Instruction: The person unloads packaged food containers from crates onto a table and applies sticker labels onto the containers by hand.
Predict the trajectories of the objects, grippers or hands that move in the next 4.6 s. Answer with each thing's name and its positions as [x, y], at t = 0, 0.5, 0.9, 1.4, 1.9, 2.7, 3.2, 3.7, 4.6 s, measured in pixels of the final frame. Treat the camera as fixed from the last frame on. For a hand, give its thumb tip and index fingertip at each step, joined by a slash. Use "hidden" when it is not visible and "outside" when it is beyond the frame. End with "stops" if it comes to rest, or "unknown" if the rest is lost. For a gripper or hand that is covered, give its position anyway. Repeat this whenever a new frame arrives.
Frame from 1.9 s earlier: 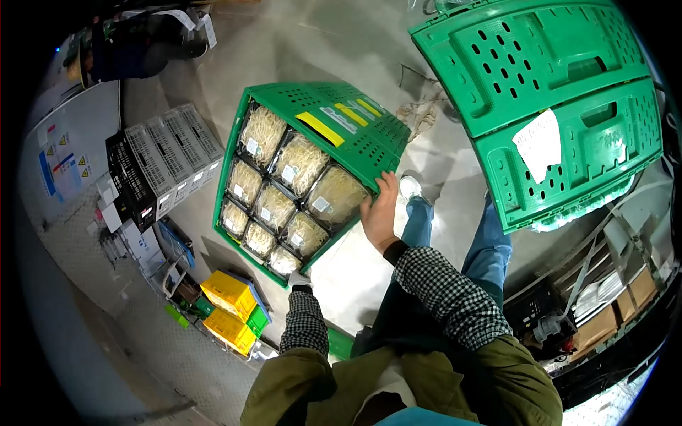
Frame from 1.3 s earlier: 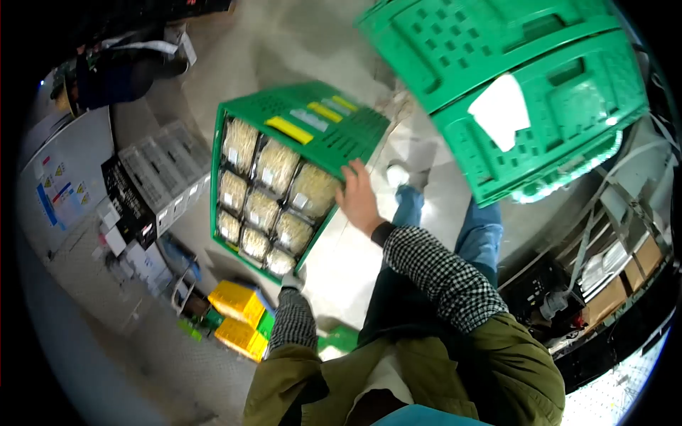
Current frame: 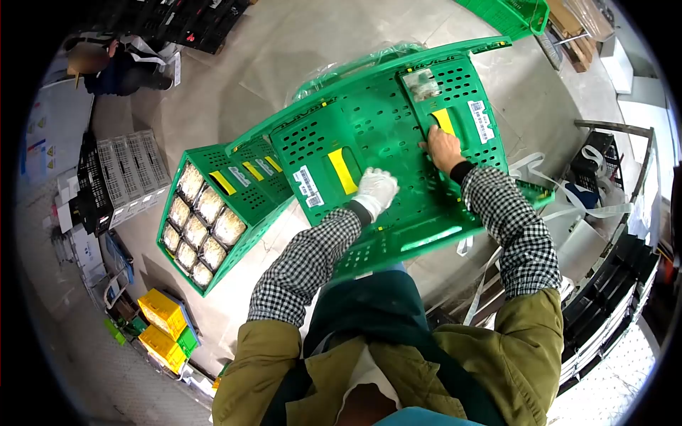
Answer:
green folding crate: [389, 154] [390, 164] [391, 175] [395, 151] [429, 141] [544, 197] stops
black tray of bean sprouts: hidden hidden hidden hidden hidden [660, 260] [660, 260] [660, 263] [660, 299]
black tray of bean sprouts: hidden hidden hidden hidden hidden hidden [586, 396] [597, 387] [598, 378]
left hand: [399, 189]/[392, 185] [328, 257]/[312, 237] [312, 240]/[300, 234] [314, 124]/[312, 125] [491, 188]/[500, 185] [609, 296]/[604, 288] [635, 312]/[642, 300] unknown
right hand: [422, 142]/[435, 133] [528, 124]/[534, 117] [553, 141]/[560, 133] [490, 293]/[493, 288] [465, 310]/[465, 307] [534, 395]/[536, 392] [575, 392]/[575, 396] [588, 387]/[589, 389] [592, 381]/[589, 382]

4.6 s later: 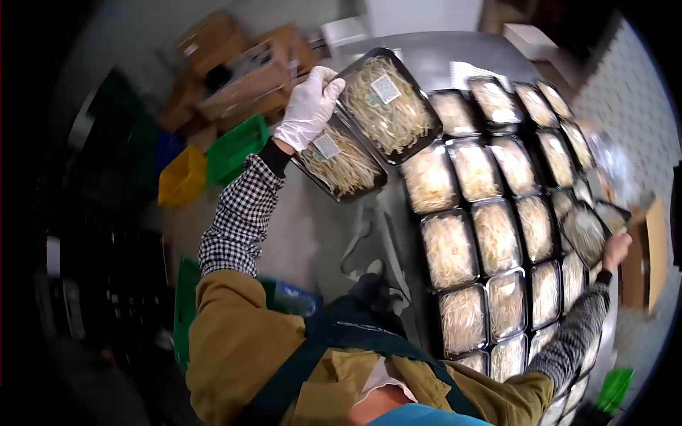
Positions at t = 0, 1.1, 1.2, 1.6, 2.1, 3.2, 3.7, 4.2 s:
black tray of bean sprouts: [388, 104] [209, 348] stops
black tray of bean sprouts: [339, 160] [226, 359] stops
black tray of bean sprouts: [612, 217] [211, 322] stops
black tray of bean sprouts: [585, 233] [222, 336] [227, 331] stops
black tray of bean sprouts: [494, 102] [494, 102] [494, 102] [494, 102] [494, 102] [532, 90] [514, 41] [232, 161]
black tray of bean sprouts: hidden hidden hidden hidden [451, 108] [490, 102] [478, 55] [231, 206]
black tray of bean sprouts: hidden hidden hidden hidden hidden [548, 226] [538, 231] [570, 228]
left hand: [344, 81]/[333, 79] [200, 363]/[201, 365] [204, 361]/[203, 363] [224, 338]/[228, 337] [218, 199]/[211, 191] [520, 66]/[516, 63] [499, 22]/[494, 18] [203, 167]/[196, 164]
right hand: [616, 228]/[617, 234] [205, 317]/[205, 312] [211, 320]/[210, 314] [206, 291]/[205, 286] [561, 162]/[570, 171] [587, 201]/[585, 205] [587, 206]/[585, 218] [606, 207]/[607, 200]

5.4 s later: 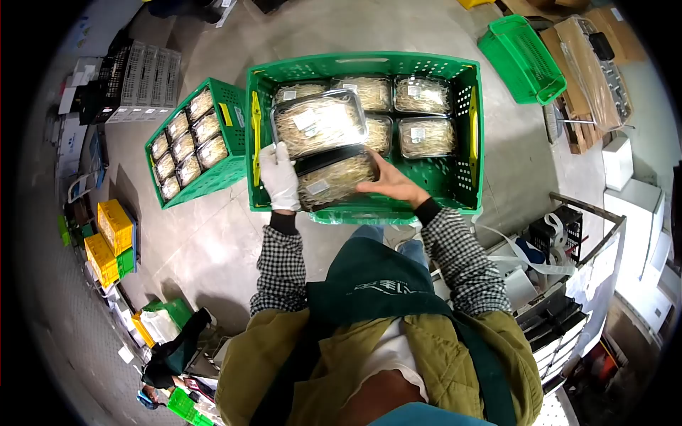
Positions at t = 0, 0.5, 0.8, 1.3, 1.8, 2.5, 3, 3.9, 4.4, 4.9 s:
black tray of bean sprouts: [319, 124] [295, 168] [303, 163] [303, 163] [303, 163] [303, 163] [303, 163] hidden hidden hidden
black tray of bean sprouts: [336, 178] [363, 175] [371, 164] [371, 164] [371, 164] [371, 164] [371, 164] hidden hidden hidden
black tray of bean sprouts: [562, 372] [562, 372] [562, 372] [562, 372] [560, 375] [597, 268] [437, 159] [437, 159] hidden hidden
white strip of sticker labels: hidden hidden hidden hidden hidden hidden hidden [585, 273] [598, 264] [590, 312]
left hand: [280, 144]/[279, 146] [270, 171]/[264, 175] [292, 165]/[290, 163] [536, 182]/[522, 175] [508, 194]/[507, 186] [481, 220]/[481, 202] [381, 182]/[380, 158] [491, 163]/[488, 148] [517, 209]/[512, 191] [557, 268]/[575, 251]
right hand: [363, 185]/[369, 149] [385, 172]/[395, 159] [487, 190]/[490, 178] [573, 370]/[569, 370] [559, 378]/[556, 380] [607, 320]/[610, 313] [501, 194]/[511, 185] [572, 272]/[572, 274] [599, 268]/[592, 261] [593, 294]/[591, 291]

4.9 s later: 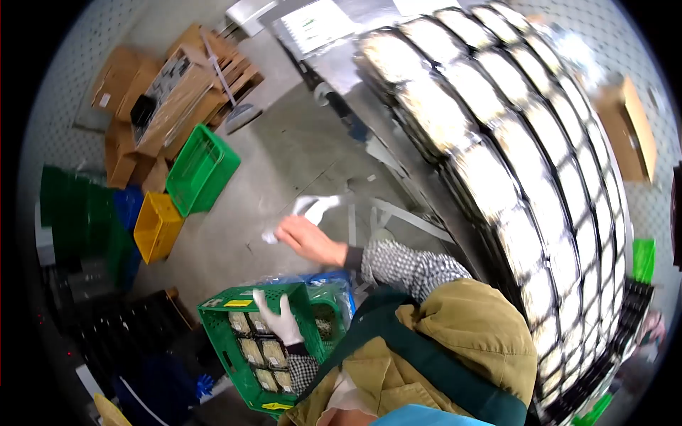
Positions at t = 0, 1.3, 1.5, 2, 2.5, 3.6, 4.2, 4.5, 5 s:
white strip of sticker labels: [309, 210] [564, 413] [573, 409] [578, 406] [577, 400] [594, 394] [596, 387] stops
white sticker label: hidden hidden hidden hidden [581, 384] [600, 354] stops
white sticker label: hidden hidden hidden hidden hidden hidden hidden [599, 369] [615, 348]
left hand: [288, 303]/[263, 294] [562, 405]/[560, 405] [572, 401]/[570, 401] [576, 399]/[576, 398] [579, 391]/[579, 388] [593, 384]/[595, 380] [600, 374]/[598, 373] stops
right hand: [282, 234]/[285, 233] [569, 388]/[570, 390] [570, 396]/[572, 394] [586, 372]/[586, 373] [582, 387]/[581, 386] [613, 339]/[613, 340] [615, 339]/[618, 338] [602, 369]/[601, 365] [613, 353]/[612, 350]

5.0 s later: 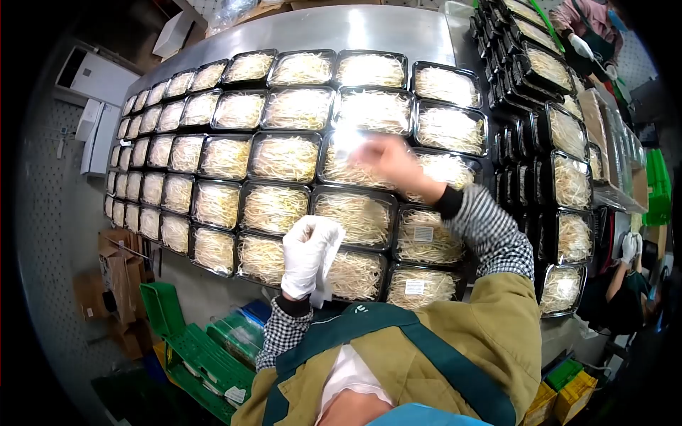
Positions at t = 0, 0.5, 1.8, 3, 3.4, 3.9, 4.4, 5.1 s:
white strip of sticker labels: [325, 266] [320, 274] [255, 319] [267, 265] [255, 261] [255, 260] [238, 279] [185, 306]
white sticker label: [350, 149] [437, 78] hidden hidden hidden hidden hidden hidden
white sticker label: hidden hidden [311, 237] hidden [323, 217] [323, 217] [323, 217] hidden
white sticker label: hidden hidden hidden [272, 238] [354, 109] hidden hidden hidden
left hand: [328, 226]/[329, 230] [320, 254]/[322, 254] [261, 309]/[266, 302] [268, 236]/[272, 234] [255, 237]/[260, 228] [260, 237]/[265, 229] [237, 265]/[240, 265] [184, 301]/[187, 297]
right hand: [361, 158]/[359, 157] [437, 76]/[441, 70] [309, 242]/[317, 241] [271, 233]/[276, 231] [354, 106]/[362, 100] [325, 96]/[331, 98] [323, 95]/[326, 90] [234, 264]/[235, 256]

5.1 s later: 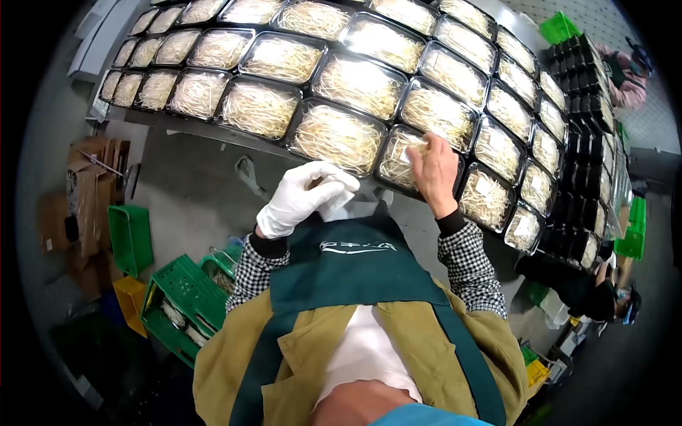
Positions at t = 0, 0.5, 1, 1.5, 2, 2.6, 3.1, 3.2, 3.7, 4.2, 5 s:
white strip of sticker labels: [336, 200] [325, 175] [378, 135] [381, 105] [383, 80] [388, 82] [356, 85] [351, 86] [219, 141] [200, 159] [226, 100]
white sticker label: hidden hidden [434, 74] [446, 61] [455, 52] [455, 52] [455, 52] hidden hidden hidden hidden
white sticker label: hidden hidden hidden hidden hidden hidden hidden hidden hidden [281, 106] [271, 85]
left hand: [342, 189]/[350, 182] [340, 152]/[350, 141] [398, 113]/[397, 119] [390, 74]/[389, 80] [393, 61]/[394, 54] [401, 62]/[403, 61] [359, 68]/[359, 71] [354, 69]/[347, 78] [223, 119]/[222, 123] [207, 142]/[216, 138] [233, 83]/[241, 83]
right hand: [415, 149]/[426, 139] [433, 95]/[444, 99] [442, 80]/[438, 88] [436, 63]/[439, 64] [463, 21]/[473, 24] [467, 2]/[466, 7] outside [417, 18]/[413, 23] [285, 121]/[287, 121] [303, 112]/[313, 113] [334, 55]/[347, 50]

